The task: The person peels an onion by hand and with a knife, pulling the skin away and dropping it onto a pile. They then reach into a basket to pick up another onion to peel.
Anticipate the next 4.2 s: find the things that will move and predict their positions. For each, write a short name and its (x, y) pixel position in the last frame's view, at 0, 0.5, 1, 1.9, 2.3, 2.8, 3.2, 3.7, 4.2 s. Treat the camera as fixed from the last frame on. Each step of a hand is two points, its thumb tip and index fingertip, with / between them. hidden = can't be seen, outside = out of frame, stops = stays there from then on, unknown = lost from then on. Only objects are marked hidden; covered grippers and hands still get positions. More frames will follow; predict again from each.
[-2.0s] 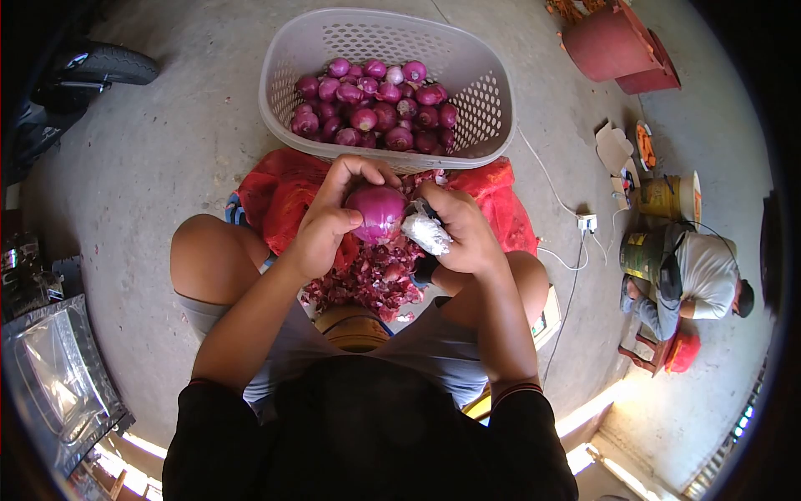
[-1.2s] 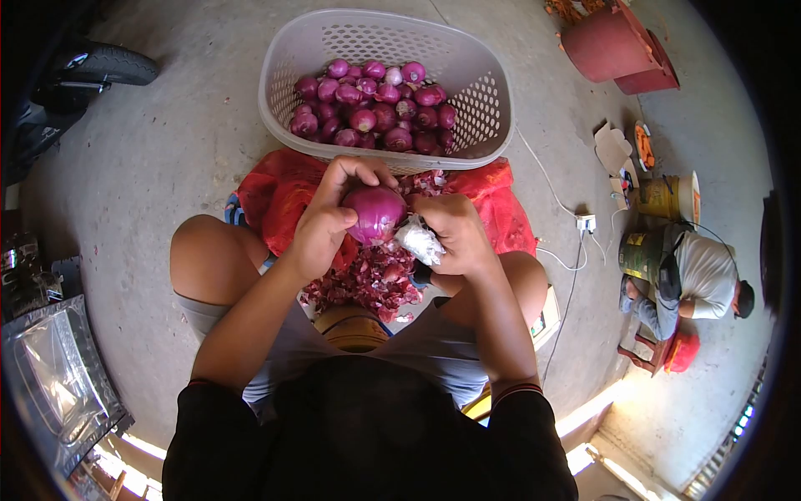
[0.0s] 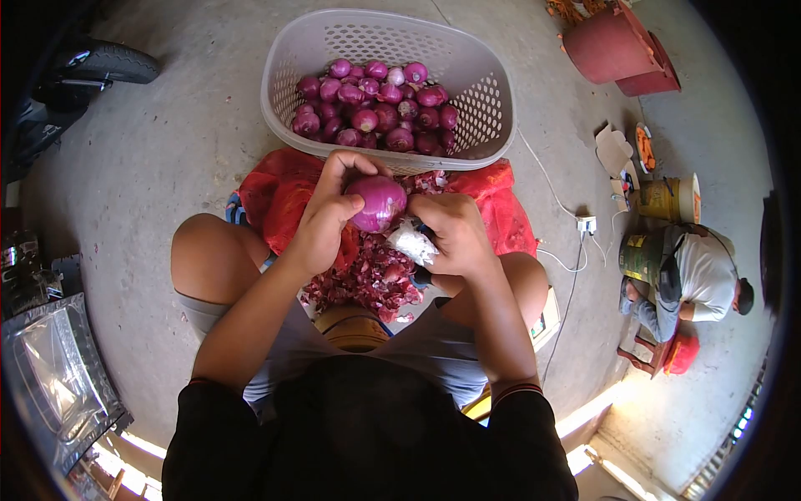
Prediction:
small blue-handled knife: (417, 225) (421, 187) (419, 196) (413, 211) (424, 180) (420, 188) (424, 200) (421, 206) (426, 195)
left hand: (356, 200)/(371, 169) (358, 179)/(374, 161) (371, 190)/(381, 167) (355, 172)/(371, 153) (357, 182)/(365, 149) (380, 196)/(380, 163) (380, 199)/(384, 167) (380, 194)/(384, 170) (375, 187)/(379, 162)
right hand: (409, 244)/(413, 218) (413, 219)/(429, 186) (410, 227)/(416, 193) (410, 233)/(412, 202) (423, 206)/(426, 166) (410, 215)/(427, 188) (410, 218)/(413, 189) (408, 223)/(411, 197) (413, 220)/(430, 183)

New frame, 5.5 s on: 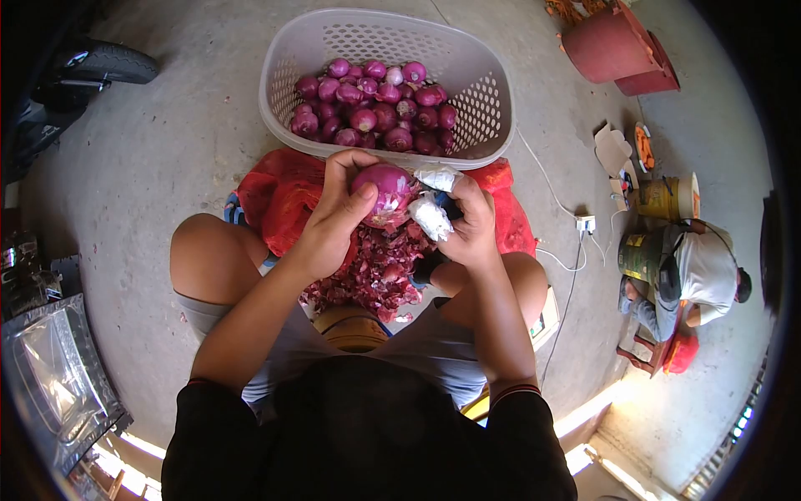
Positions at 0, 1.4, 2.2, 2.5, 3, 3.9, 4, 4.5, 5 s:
small blue-handled knife: (429, 192) (423, 198) (433, 187) (430, 186) (434, 188) (420, 197) (420, 197) (419, 207) (421, 195)
left hand: (366, 183)/(374, 159) (367, 186)/(372, 161) (357, 169)/(366, 154) (363, 175)/(371, 157) (371, 182)/(377, 160) (378, 185)/(378, 167) (378, 185)/(380, 167) (370, 176)/(377, 163) (371, 177)/(376, 160)
right hand: (408, 211)/(429, 183) (405, 213)/(413, 188) (413, 211)/(434, 174) (408, 208)/(431, 175) (412, 207)/(435, 176) (404, 226)/(416, 189) (402, 225)/(415, 191) (403, 222)/(417, 197) (405, 216)/(419, 182)

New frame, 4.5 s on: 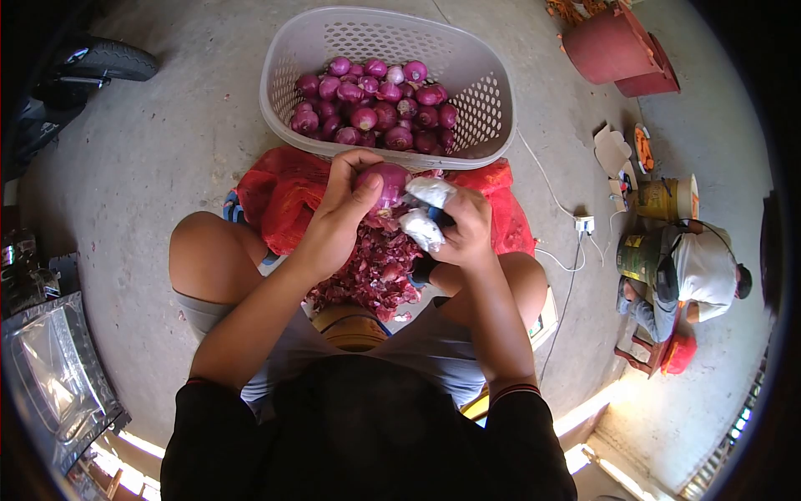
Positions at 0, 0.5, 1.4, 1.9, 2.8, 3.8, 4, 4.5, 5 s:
large red onion: (383, 190) (382, 190) (381, 191) (383, 188) (381, 187) (374, 175) (369, 166) stops
small blue-handled knife: (422, 207) (423, 194) (419, 202) (433, 191) (402, 213) (433, 170) (419, 180) (405, 172) (401, 183)
left hand: (373, 174)/(380, 162) (374, 176)/(378, 158) (367, 177)/(375, 159) (361, 173)/(371, 155) (364, 171)/(370, 156) (351, 166)/(363, 141) (347, 154)/(359, 133) (358, 159)/(356, 137) (335, 151)/(365, 145)
right hand: (405, 221)/(420, 196) (407, 215)/(421, 182) (397, 215)/(412, 195) (402, 220)/(433, 176) (391, 225)/(401, 205) (430, 201)/(433, 164) (427, 204)/(427, 167) (424, 216)/(421, 184) (419, 216)/(418, 183)

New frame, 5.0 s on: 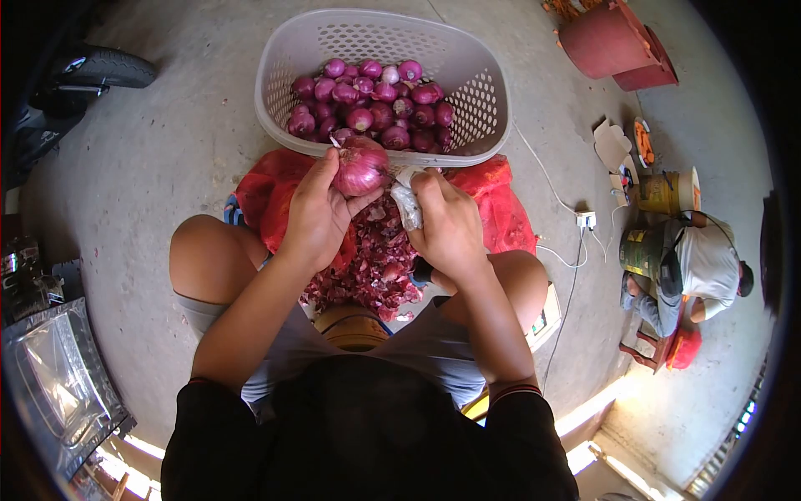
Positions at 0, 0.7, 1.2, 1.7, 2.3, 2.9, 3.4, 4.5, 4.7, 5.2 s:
large red onion: (358, 167) (338, 160) (339, 160) (336, 159) (351, 161) (355, 165) (357, 170) (360, 171) (360, 172) (365, 176)
small blue-handled knife: (393, 180) (378, 178) (381, 185) (422, 180) (392, 188) (385, 193) (396, 190) (392, 188) (395, 183) (408, 170)
left hand: (327, 151)/(357, 144) (315, 152)/(360, 146) (316, 147)/(367, 145) (302, 139)/(347, 136) (315, 137)/(370, 145) (320, 138)/(374, 149) (325, 141)/(376, 159) (329, 145)/(381, 159) (330, 145)/(382, 160) (337, 147)/(386, 161)
right hand: (413, 213)/(410, 180) (395, 214)/(398, 187) (394, 214)/(400, 193) (409, 205)/(415, 169) (402, 221)/(407, 180) (402, 217)/(397, 184) (401, 216)/(405, 179) (402, 213)/(403, 184) (403, 207)/(406, 182) (409, 193)/(417, 163)

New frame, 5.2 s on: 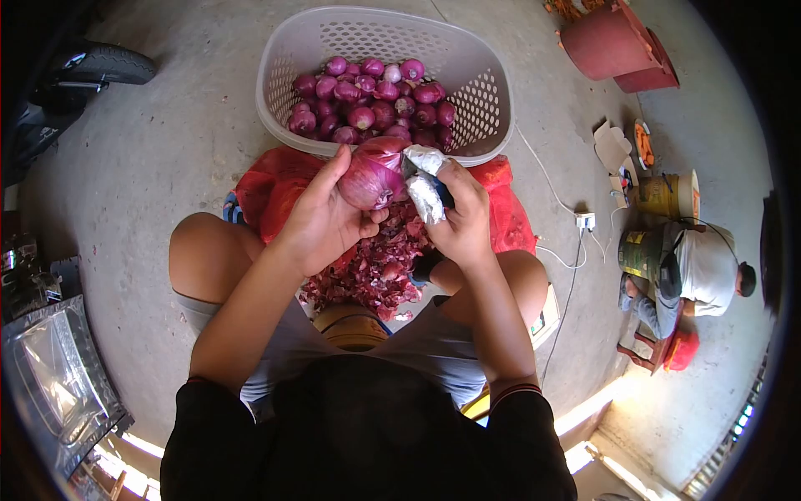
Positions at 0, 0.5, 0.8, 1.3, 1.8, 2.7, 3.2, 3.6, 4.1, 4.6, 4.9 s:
large red onion: (369, 177) (371, 179) (376, 184) (381, 188) (381, 192) (380, 202) (386, 213) (379, 200) (380, 194) stops
small blue-handled knife: (412, 170) (407, 190) (417, 179) (447, 163) (453, 164) (405, 196) (410, 194) (408, 200) (405, 209) stops
strip of red onion skin: (384, 149) (390, 155) (401, 156) (424, 149) (429, 153) (431, 187) (441, 184) (459, 192) (458, 208) (438, 223) (440, 224)
left hand: (340, 147)/(390, 161) (340, 151)/(387, 162) (368, 174)/(385, 158) (374, 205)/(383, 155) (371, 226)/(387, 153) (373, 234)/(390, 167) (376, 242)/(396, 178) (364, 227)/(372, 160) (345, 194)/(388, 154) (342, 182)/(385, 152) unknown
right hand: (413, 193)/(422, 164) (409, 211)/(419, 169) (415, 198)/(426, 167) (451, 175)/(462, 146) (455, 179)/(465, 145) (420, 217)/(412, 179) (420, 209)/(414, 180) (447, 221)/(441, 187) (434, 238)/(441, 165) (423, 239)/(416, 197) (424, 236)/(417, 197)

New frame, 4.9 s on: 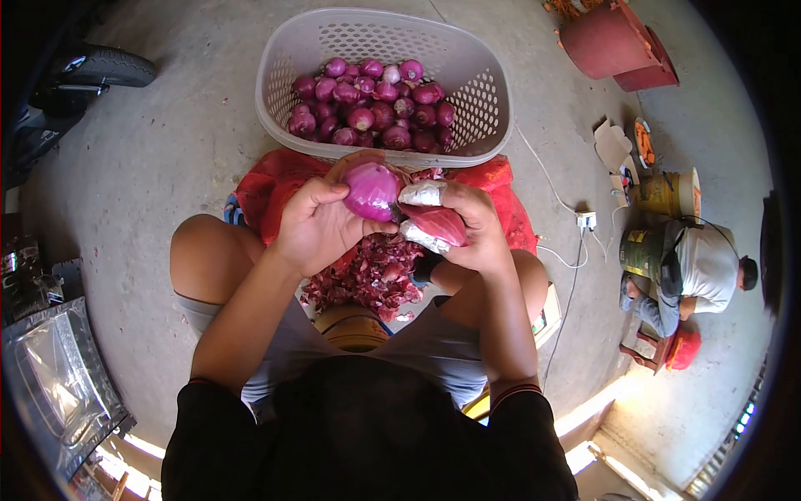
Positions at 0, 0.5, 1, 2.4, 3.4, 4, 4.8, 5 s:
large red onion: (372, 192) (372, 194) (368, 190) (364, 187) (363, 188) (374, 198) (374, 203) (378, 207)
small blue-handled knife: (400, 214) (406, 200) (406, 214) (400, 212) (398, 211) (422, 185) (410, 207) (414, 198)
strip of red onion skin: (438, 224) (442, 214) (443, 220) (436, 224) (434, 222) (459, 204) (446, 218) (452, 209)
right hand: (422, 236)/(415, 197) (423, 228)/(416, 187) (425, 241)/(419, 191) (426, 241)/(412, 199) (417, 240)/(413, 196) (428, 210)/(436, 173) (419, 229)/(417, 192) (422, 220)/(424, 184)

